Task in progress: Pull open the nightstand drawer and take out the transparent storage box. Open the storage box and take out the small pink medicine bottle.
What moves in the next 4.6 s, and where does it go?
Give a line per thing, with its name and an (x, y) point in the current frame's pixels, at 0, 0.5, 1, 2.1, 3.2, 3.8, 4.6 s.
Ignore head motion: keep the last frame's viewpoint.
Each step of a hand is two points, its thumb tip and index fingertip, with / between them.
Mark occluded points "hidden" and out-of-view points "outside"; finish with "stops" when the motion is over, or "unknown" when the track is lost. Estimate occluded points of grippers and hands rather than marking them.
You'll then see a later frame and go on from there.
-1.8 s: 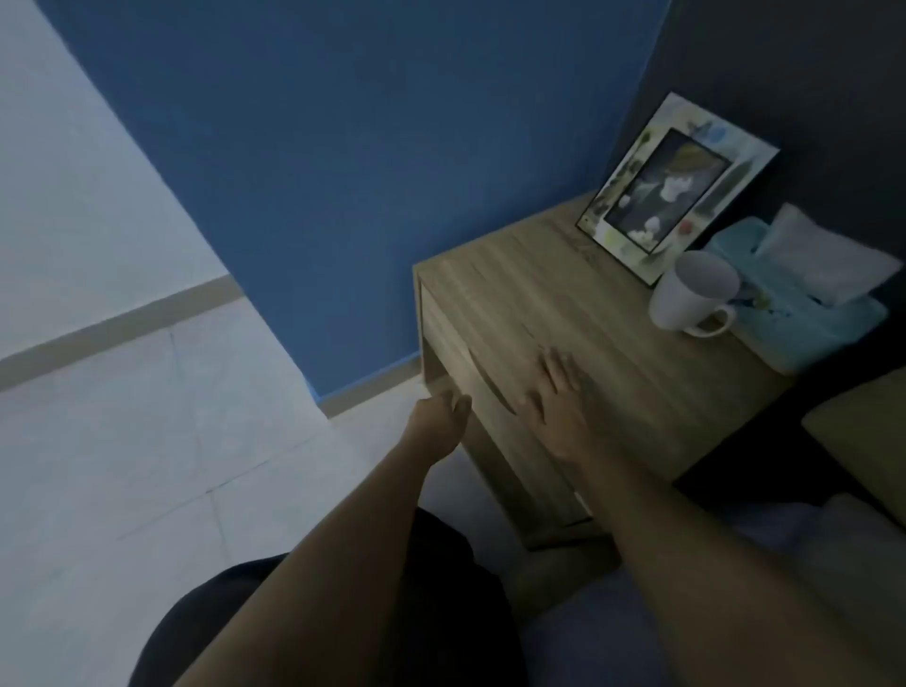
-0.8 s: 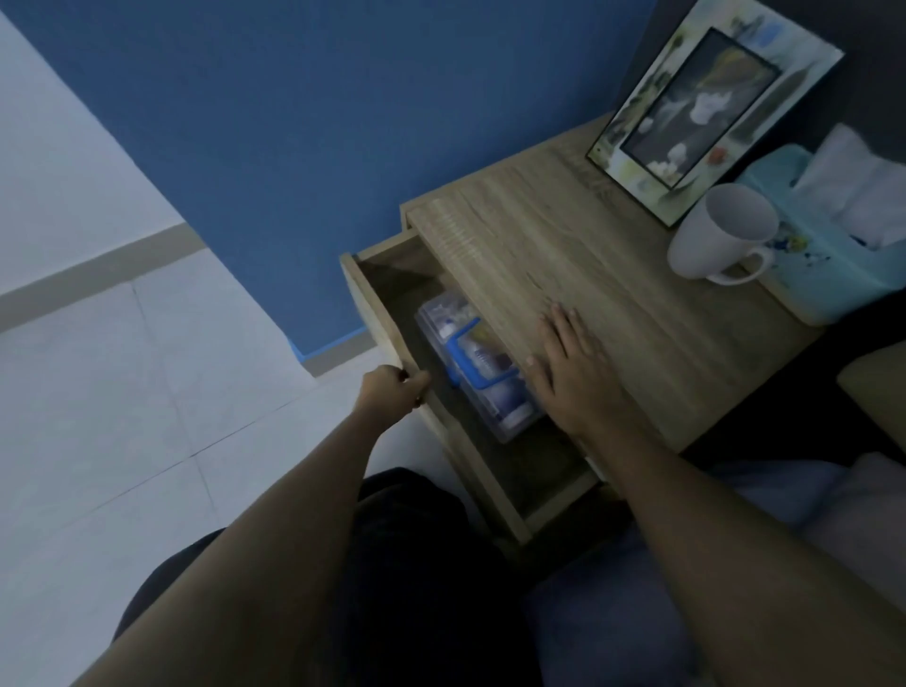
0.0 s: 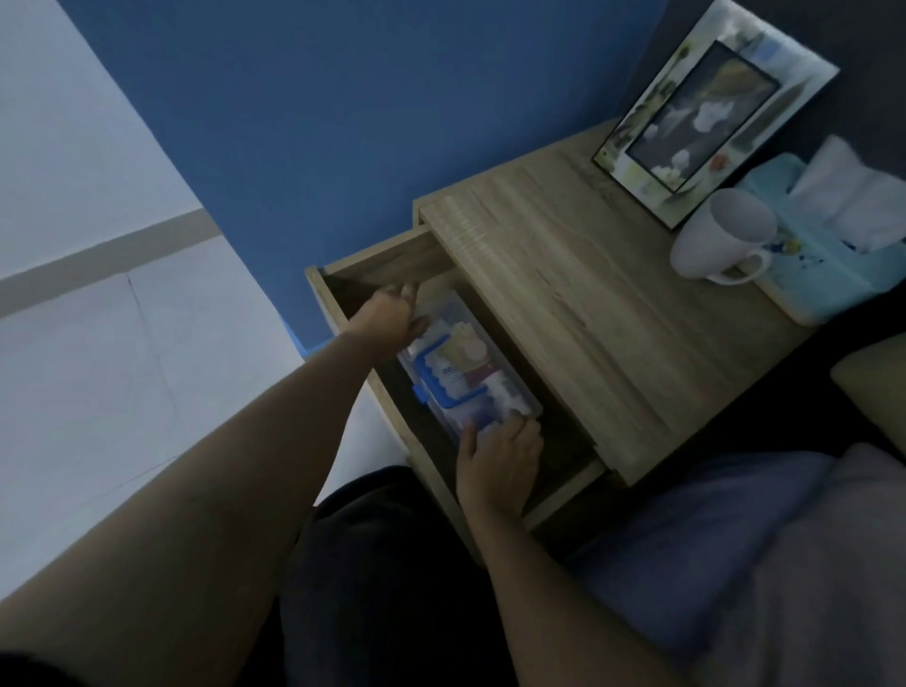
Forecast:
clear storage box with blue handle: (464, 371) (460, 369) (434, 356) (564, 173) (565, 173) (579, 159) (574, 166)
left hand: (431, 315)/(416, 282) (428, 337)/(408, 314) (402, 304)/(374, 276) (495, 166)/(464, 149) (464, 229)/(440, 201) (469, 207)/(460, 170) (473, 202)/(469, 172)
right hand: (463, 421)/(508, 410) (455, 408)/(533, 407) (436, 394)/(523, 400) (608, 200)/(650, 181) (573, 226)/(600, 169) (650, 86)/(643, 68) (635, 83)/(616, 57)

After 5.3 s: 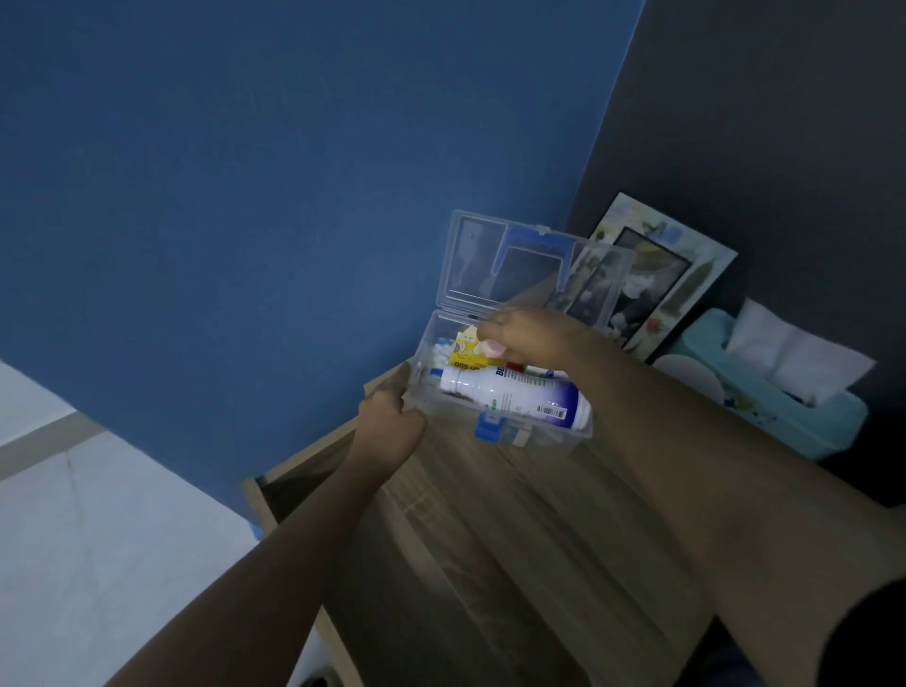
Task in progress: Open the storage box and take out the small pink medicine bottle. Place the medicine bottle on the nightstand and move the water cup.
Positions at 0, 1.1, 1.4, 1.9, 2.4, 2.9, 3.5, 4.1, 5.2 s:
small pink medicine bottle cap: (491, 346) (637, 456) (638, 442) (650, 456) (643, 453) (623, 472) (623, 471) (618, 467) (590, 523)
small clear medicine jar: hidden (620, 462) (625, 452) (639, 471) (635, 473) (621, 488) (630, 492) (652, 500) (625, 538)
left hand: (411, 411)/(411, 367) (644, 478)/(597, 416) (649, 462)/(602, 414) (659, 461)/(606, 433) (651, 463)/(605, 436) (631, 476)/(572, 446) (643, 500)/(611, 443) (612, 459)/(608, 463) (590, 538)/(575, 478)
right hand: (502, 345)/(487, 332) (583, 491)/(634, 361) (608, 470)/(625, 378) (624, 478)/(627, 415) (617, 477)/(629, 420) (601, 502)/(621, 434) (604, 496)/(624, 433) (630, 523)/(651, 482) (610, 561)/(631, 528)

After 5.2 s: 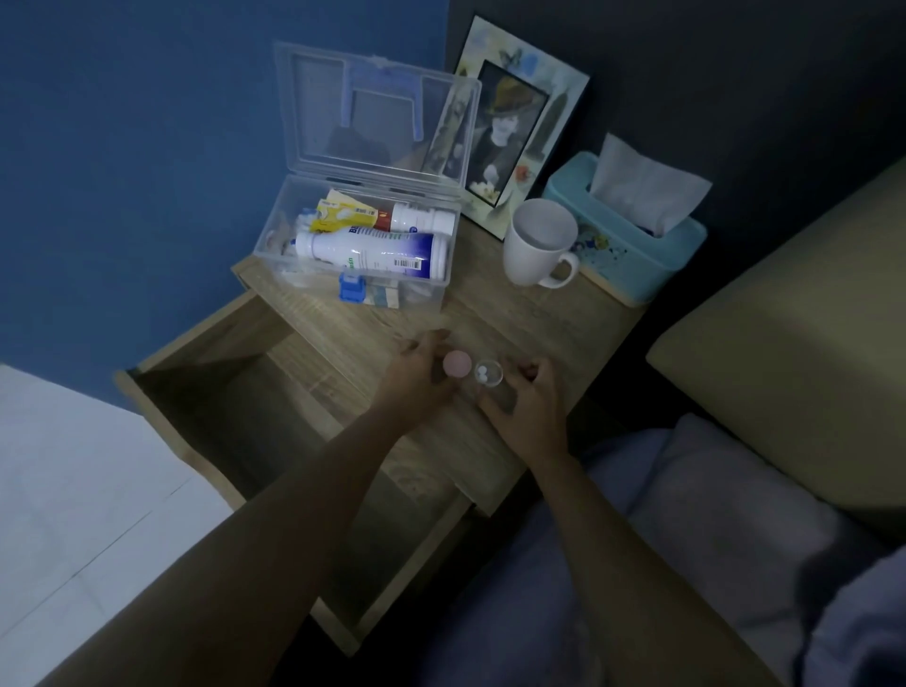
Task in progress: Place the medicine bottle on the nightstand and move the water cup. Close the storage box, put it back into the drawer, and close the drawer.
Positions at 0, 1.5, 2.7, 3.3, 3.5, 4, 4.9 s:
white mug: (539, 242) (519, 260) (486, 282) stops
left hand: (456, 376)/(445, 328) (436, 360)/(418, 319) (252, 259)/(227, 239) (265, 226)/(274, 242) (246, 219)/(268, 241) (266, 211)/(277, 231) (334, 314)/(352, 290)
right hand: (475, 393)/(498, 365) (560, 269)/(545, 274) (510, 120)/(508, 129) (429, 83)/(446, 68) (412, 140)/(417, 127) (397, 265)/(387, 225) (388, 259)/(374, 218)

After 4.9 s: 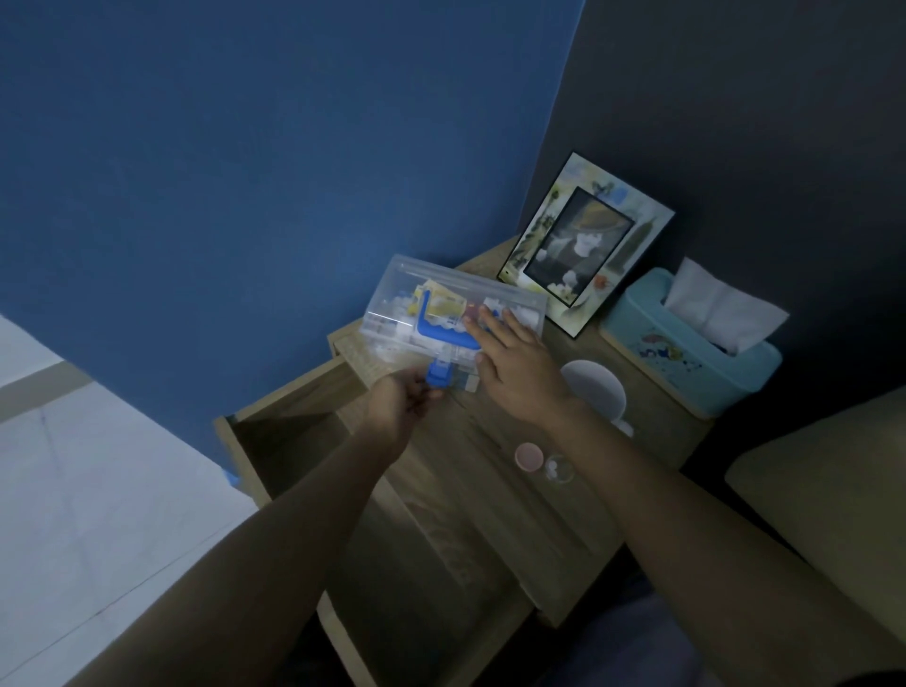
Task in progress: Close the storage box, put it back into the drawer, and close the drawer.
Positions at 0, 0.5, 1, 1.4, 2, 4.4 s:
clear storage box with blue handle: (453, 326) (453, 324) (452, 323) (454, 323) (455, 325) (367, 507)
left hand: (421, 395)/(442, 376) (436, 349)/(437, 376) (435, 375)/(439, 384) (373, 358)/(378, 364) (401, 299)/(382, 324) (312, 437)/(296, 436)
right hand: (480, 352)/(471, 314) (452, 357)/(467, 321) (447, 358)/(472, 317) (445, 357)/(474, 315) (492, 294)/(546, 281) (374, 543)/(440, 527)

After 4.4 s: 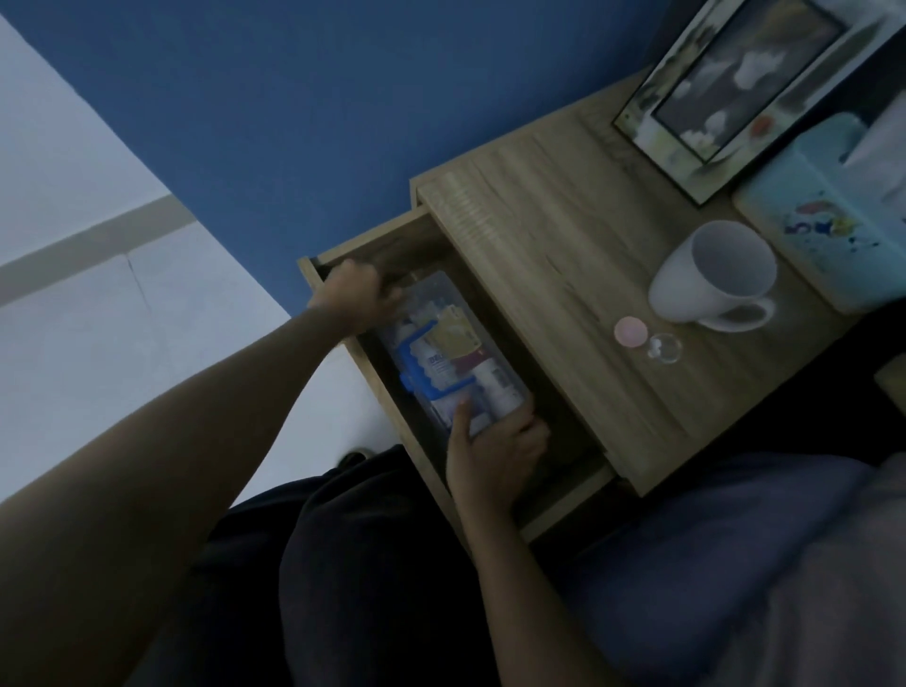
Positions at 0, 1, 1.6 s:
wooden nightstand drawer: (425, 397) (468, 321) (485, 317)
clear storage box with blue handle: (453, 361) (494, 323) hidden
left hand: (396, 287)/(377, 286) (407, 209)/(425, 252) (383, 186)/(393, 238)
right hand: (458, 396)/(525, 390) (464, 359)/(529, 308) (479, 348)/(531, 308)

